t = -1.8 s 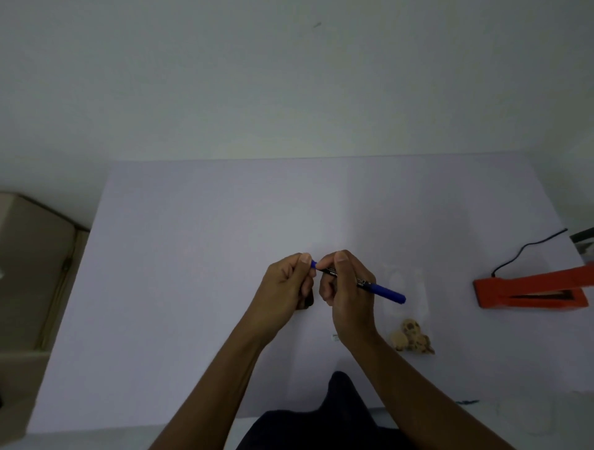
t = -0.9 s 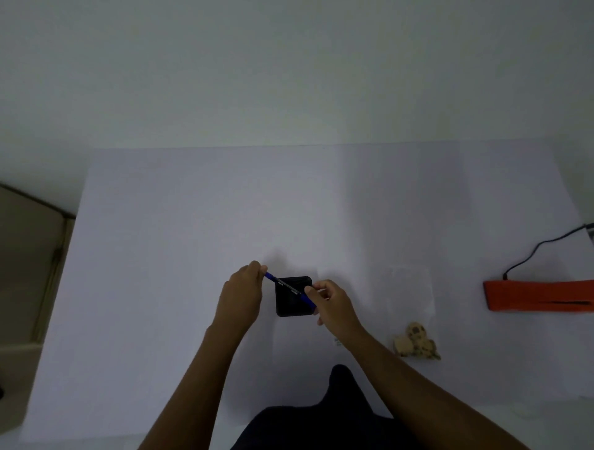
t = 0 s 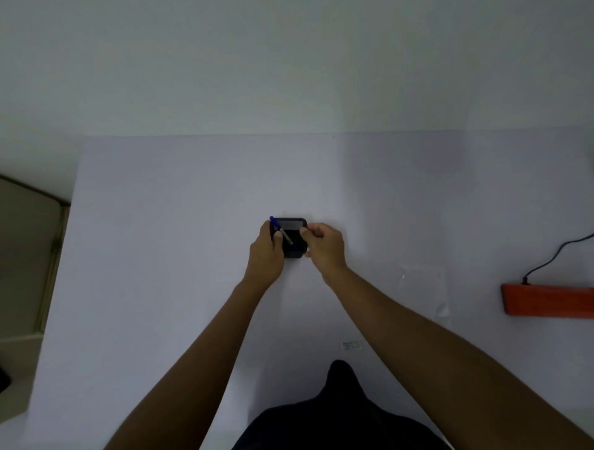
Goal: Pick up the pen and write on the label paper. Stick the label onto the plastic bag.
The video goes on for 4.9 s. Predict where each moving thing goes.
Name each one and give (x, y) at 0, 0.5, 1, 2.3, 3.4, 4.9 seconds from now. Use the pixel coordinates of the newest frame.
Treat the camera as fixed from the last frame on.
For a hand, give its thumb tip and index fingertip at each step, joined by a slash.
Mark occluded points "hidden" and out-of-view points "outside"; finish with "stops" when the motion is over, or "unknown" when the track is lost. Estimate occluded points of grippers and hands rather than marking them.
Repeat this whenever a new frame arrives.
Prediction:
small white written label: (350, 346) (350, 346) hidden (354, 342) (452, 307) (425, 313)
white label backing strip: hidden hidden hidden (352, 341) (442, 306) (351, 342)
left hand: (276, 231)/(279, 224) (299, 244)/(284, 226) (367, 349)/(358, 344) (344, 339)/(350, 338) (452, 308)/(448, 303) (414, 311)/(414, 319)
right hand: (303, 231)/(304, 231) (337, 250)/(332, 251) (382, 345)/(375, 335) (376, 360)/(365, 343) (465, 308)/(455, 312) (431, 313)/(436, 320)

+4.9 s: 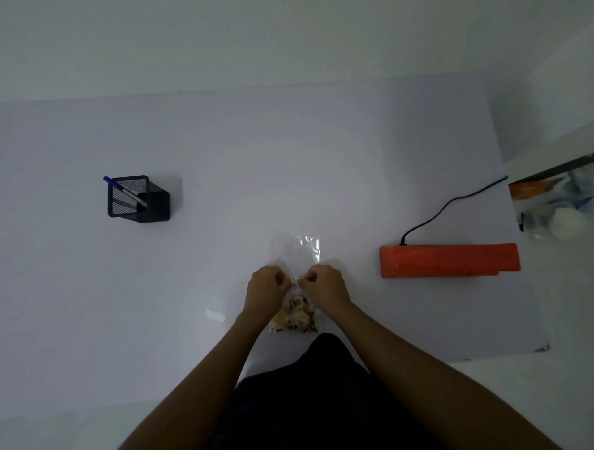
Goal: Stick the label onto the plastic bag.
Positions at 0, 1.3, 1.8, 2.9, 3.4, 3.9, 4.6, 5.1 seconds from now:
small white written label: (294, 281) (296, 281) (294, 280) (296, 281) (275, 214) (269, 204) stops
clear plastic bag of cookies: (295, 287) (295, 287) (295, 287) (298, 287) (274, 218) (271, 209) stops
orange heat sealer: (445, 261) (445, 261) (445, 261) (445, 261) (445, 261) (445, 261) (440, 261) (425, 237)
left hand: (285, 280)/(282, 288) (289, 279)/(277, 281) (287, 279)/(276, 281) (271, 304)/(267, 312) (260, 246)/(252, 245) (262, 236)/(249, 225) (419, 257)/(385, 255) (435, 237)/(403, 246)
right hand: (302, 281)/(307, 287) (299, 281)/(316, 287) (296, 275)/(316, 283) (319, 306)/(321, 308) (304, 243)/(298, 236) (297, 232)/(304, 220) (463, 299)/(464, 287) (478, 271)/(487, 239)

